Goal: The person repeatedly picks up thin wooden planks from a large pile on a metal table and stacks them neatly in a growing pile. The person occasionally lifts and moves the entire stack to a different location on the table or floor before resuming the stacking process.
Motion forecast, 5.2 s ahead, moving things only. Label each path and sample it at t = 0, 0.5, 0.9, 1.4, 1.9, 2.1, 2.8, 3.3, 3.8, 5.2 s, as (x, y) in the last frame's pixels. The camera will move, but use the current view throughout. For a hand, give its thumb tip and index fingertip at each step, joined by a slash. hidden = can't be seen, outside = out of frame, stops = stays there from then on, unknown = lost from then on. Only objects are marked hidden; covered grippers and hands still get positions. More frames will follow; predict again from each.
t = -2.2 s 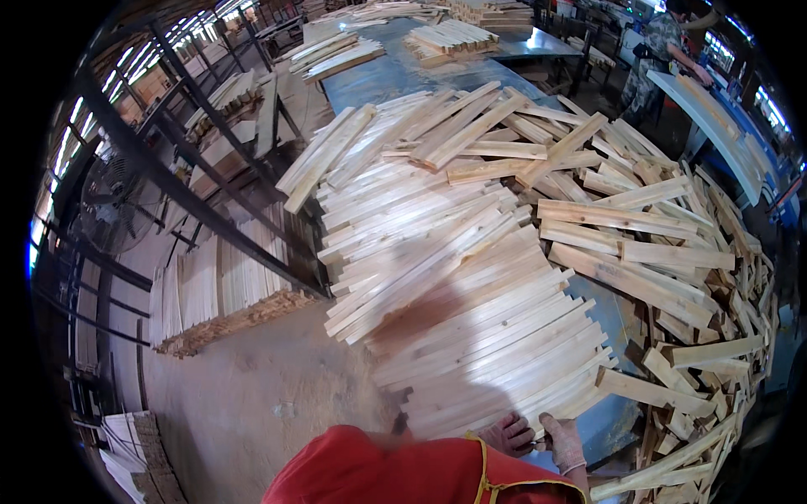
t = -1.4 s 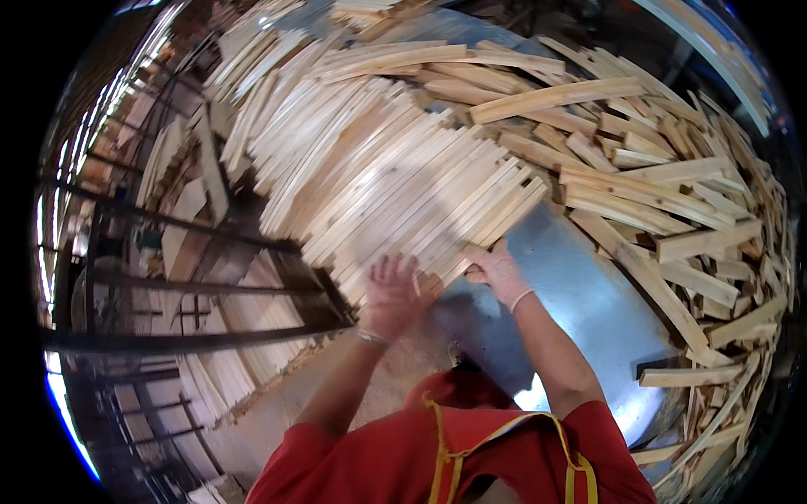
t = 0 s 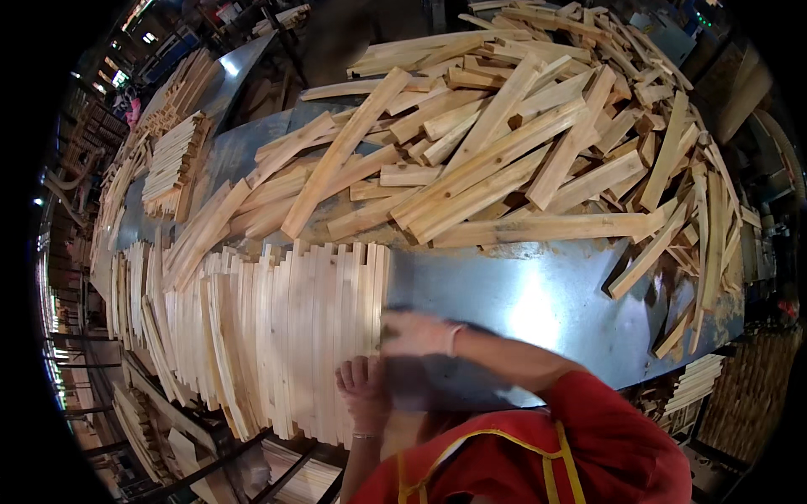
tan wooden plank: (542, 229) (506, 264) (391, 315) (387, 350) hidden hidden hidden hidden hidden hidden
pale wooden plank: hidden hidden (525, 309) (474, 316) (397, 307) (389, 317) hidden hidden hidden hidden
long yellowish wooden plank: (485, 195) (485, 195) (485, 195) (485, 195) (495, 220) (493, 303) (413, 323) (428, 322) hidden hidden
knotty wooden plank: (492, 161) (492, 161) (492, 161) (492, 161) (492, 161) (492, 161) (487, 181) (447, 328) (368, 391) hidden
small bundle of pale planks: hidden hidden hidden hidden hidden (235, 342) (235, 342) (236, 325) (267, 341) (336, 301)
left hand: (381, 374)/(375, 359) (396, 370)/(376, 343) (406, 382)/(377, 351) (463, 370)/(437, 335) (401, 368)/(381, 347) (412, 365)/(387, 345) (413, 382)/(391, 364) (259, 395)/(231, 392) (250, 397)/(266, 381) (283, 383)/(261, 369)
right hand: (389, 337)/(393, 315) (498, 283)/(490, 235) (388, 333)/(406, 310) (470, 324)/(473, 290) (480, 226)/(477, 218) (481, 334)/(476, 321) (472, 177)/(462, 187) (464, 331)/(470, 301) (394, 374)/(404, 336) (379, 385)/(386, 335)

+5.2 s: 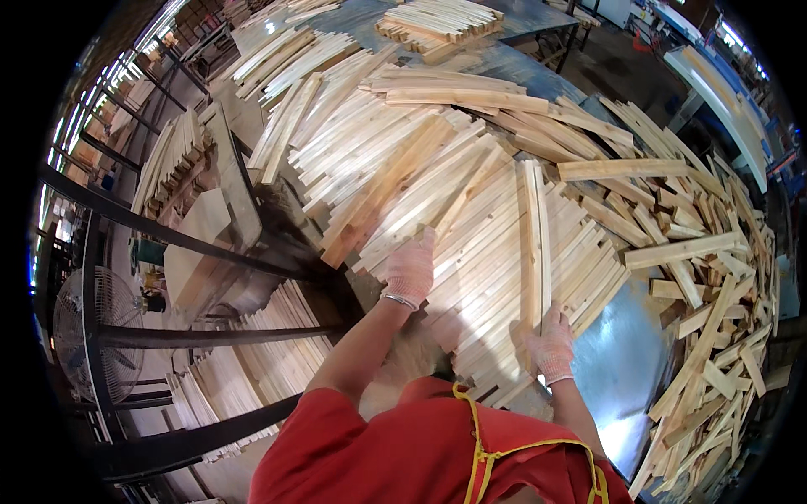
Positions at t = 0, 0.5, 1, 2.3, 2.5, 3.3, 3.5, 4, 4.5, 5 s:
small bundle of pale planks: (535, 246) (540, 248) (552, 269) (558, 283) (559, 286) (600, 305) (625, 323) (625, 323) (591, 292) (573, 284)
brownish wooden plank: (385, 189) (402, 178) (465, 233) (448, 220) stops
golden wooden plank: hidden hidden hidden (499, 242) (499, 221) (548, 240) (636, 314) (659, 317) hidden hidden
orange-tinted wooden plank: hidden hidden hidden (537, 259) (534, 261) (546, 277) (549, 281) (514, 257) (461, 214) (466, 217)
left hand: (433, 258)/(425, 228) (380, 241)/(363, 225) (426, 273)/(456, 273) (484, 298)/(475, 273) (467, 297)/(458, 249) (543, 333)/(517, 288) (589, 368)/(581, 317) (494, 297)/(483, 296) (426, 276)/(417, 234) (444, 273)/(436, 234)
right hand: (524, 333)/(561, 303) (533, 333)/(564, 302) (536, 338)/(562, 316) (502, 351)/(526, 328) (496, 352)/(533, 323) (526, 400)/(542, 362) (588, 388)/(595, 357) (638, 333)/(647, 315) (535, 329)/(564, 322) (484, 320)/(495, 320)

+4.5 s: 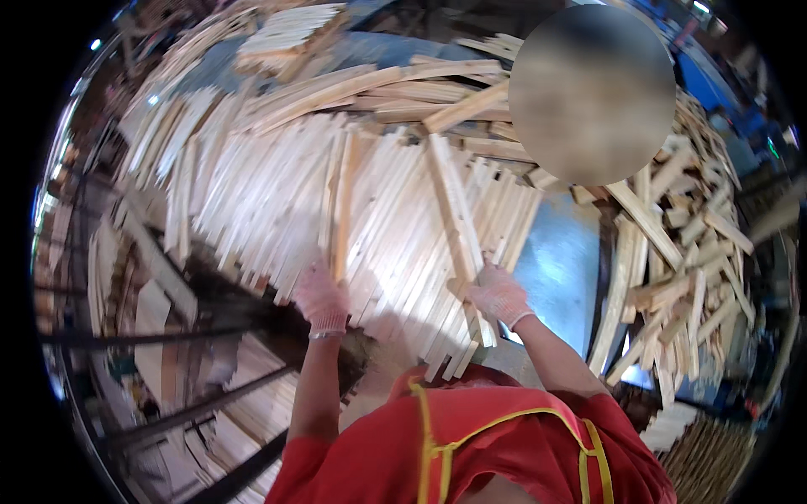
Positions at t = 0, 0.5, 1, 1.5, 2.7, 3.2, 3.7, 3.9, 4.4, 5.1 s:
small bundle of pale planks: (459, 233) (435, 234) (429, 235) (396, 230) (360, 215) (356, 234) stops
pair of yellowish planks: hidden (495, 280) (491, 283) (499, 268) (380, 224) (375, 246) (375, 246) (375, 246) (375, 246) hidden
long thin wooden plank: (615, 296) (615, 296) (615, 296) (615, 296) (615, 296) (620, 296) (601, 312) (573, 302) (485, 293) (476, 275)
left hand: (338, 284)/(312, 251) (349, 274)/(327, 242) (403, 279)/(385, 239) (399, 281)/(370, 251) (372, 287)/(348, 245) (450, 352)/(437, 321) (403, 371)/(385, 364) (415, 356)/(422, 356) (432, 337)/(432, 318) (405, 310)/(389, 278)
right hand: (456, 287)/(489, 267) (398, 301)/(415, 296) (481, 287)/(497, 273) (499, 275)/(503, 258) (546, 318)/(572, 291) (617, 319)/(626, 305) (604, 323)/(597, 312) (575, 294)/(573, 279) (494, 288)/(503, 269) (582, 233)/(586, 212)

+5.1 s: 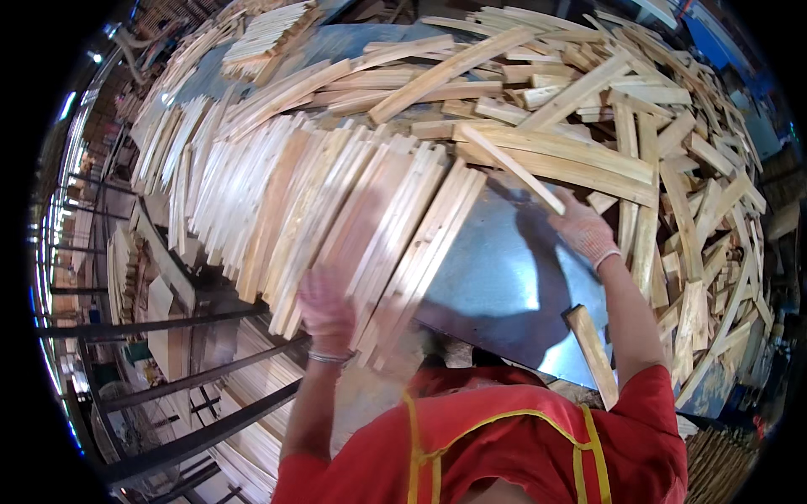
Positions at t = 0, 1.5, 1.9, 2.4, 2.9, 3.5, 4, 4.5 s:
short pale wooden plank: (513, 170) (466, 234) (419, 253) hidden hidden hidden hidden hidden
tan wooden plank: hidden (641, 249) (641, 249) (577, 282) (456, 269) hidden hidden hidden
light wooden plank: hidden hidden hidden (616, 241) (616, 241) (554, 275) (472, 254) hidden
knotty wooden plank: hidden hidden hidden hidden (669, 316) (669, 316) (594, 243) (483, 282)
left hand: (354, 298)/(336, 268) (447, 282)/(444, 253) (424, 268)/(417, 238) (437, 276)/(428, 244) (443, 317)/(439, 277) (425, 306)/(427, 278) (448, 320)/(448, 284) (448, 330)/(446, 297)
right hand: (551, 219)/(560, 194) (653, 295)/(674, 283) (681, 336)/(690, 327) (576, 327)/(575, 317) (570, 337)/(591, 317) (569, 251)/(563, 253) (584, 243)/(611, 245) (463, 306)/(469, 295)

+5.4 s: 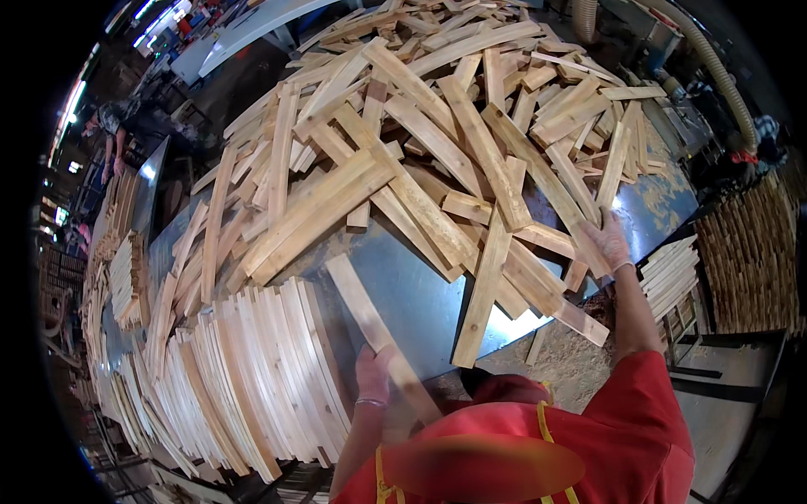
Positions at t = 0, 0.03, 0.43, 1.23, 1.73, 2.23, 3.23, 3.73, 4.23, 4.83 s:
pinkish wooden plank: (378, 334) (375, 340) (327, 361) hidden hidden hidden hidden hidden hidden hidden
long yellowish wooden plank: (549, 186) (546, 190) (489, 260) (332, 360) hidden hidden hidden hidden hidden hidden
long wooden plank: hidden hidden hidden (466, 230) (516, 163) (469, 207) (353, 354) hidden hidden hidden
thin pale wooden plank: hidden hidden hidden hidden (408, 273) (348, 350) hidden hidden hidden hidden
pair of broad planks: (318, 214) (318, 214) (318, 214) (318, 214) (318, 214) (318, 214) (308, 237) (389, 319) (358, 350) hidden
light wooden plank: hidden hidden hidden hidden hidden hidden (475, 273) (475, 273) (475, 273) (375, 298)
left hand: (386, 348)/(383, 341) (380, 352)/(376, 347) (336, 367)/(316, 358) (374, 396)/(344, 372) (414, 359)/(394, 339) (378, 406)/(347, 390) (376, 399)/(362, 383) (402, 380)/(400, 369) (399, 392)/(368, 373) (411, 371)/(389, 361)
right hand: (574, 221)/(596, 200) (573, 223)/(593, 203) (493, 287)/(499, 255) (439, 279)/(441, 284) (464, 251)/(466, 234) (466, 197)/(493, 165) (349, 223)/(315, 206) (408, 371)/(404, 341) (429, 324)/(434, 291) (447, 179)/(467, 148)

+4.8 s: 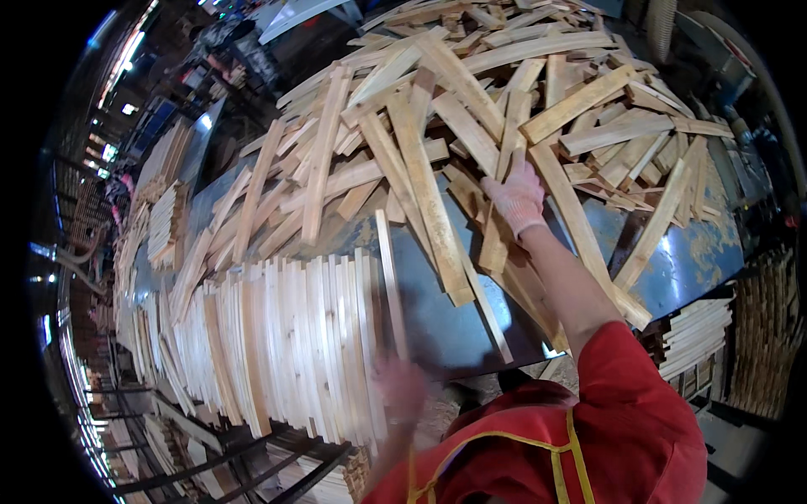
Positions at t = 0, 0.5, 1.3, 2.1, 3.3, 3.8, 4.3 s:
light wooden plank: (392, 296) (374, 331) hidden hidden hidden hidden hidden
long tan wooden plank: (429, 202) (426, 208) (410, 279) (408, 318) (416, 324) hidden hidden
yellow knotty wooden plank: hidden (560, 265) (560, 265) (560, 265) (545, 254) (482, 252) (446, 335)
tan wooden plank: hidden hidden hidden hidden (540, 319) (535, 313) (529, 306)
left hand: (417, 368)/(399, 354) (390, 370)/(367, 358) (417, 380)/(391, 355) (435, 336)/(411, 320) (430, 352)/(412, 333) (434, 352)/(413, 331) (457, 357)/(430, 329)
right hand: (492, 187)/(519, 157) (412, 218)/(429, 175) (419, 345)/(427, 305) (473, 312)/(478, 283) (572, 275)/(573, 252) (490, 281)/(490, 245) (519, 300)/(526, 279)

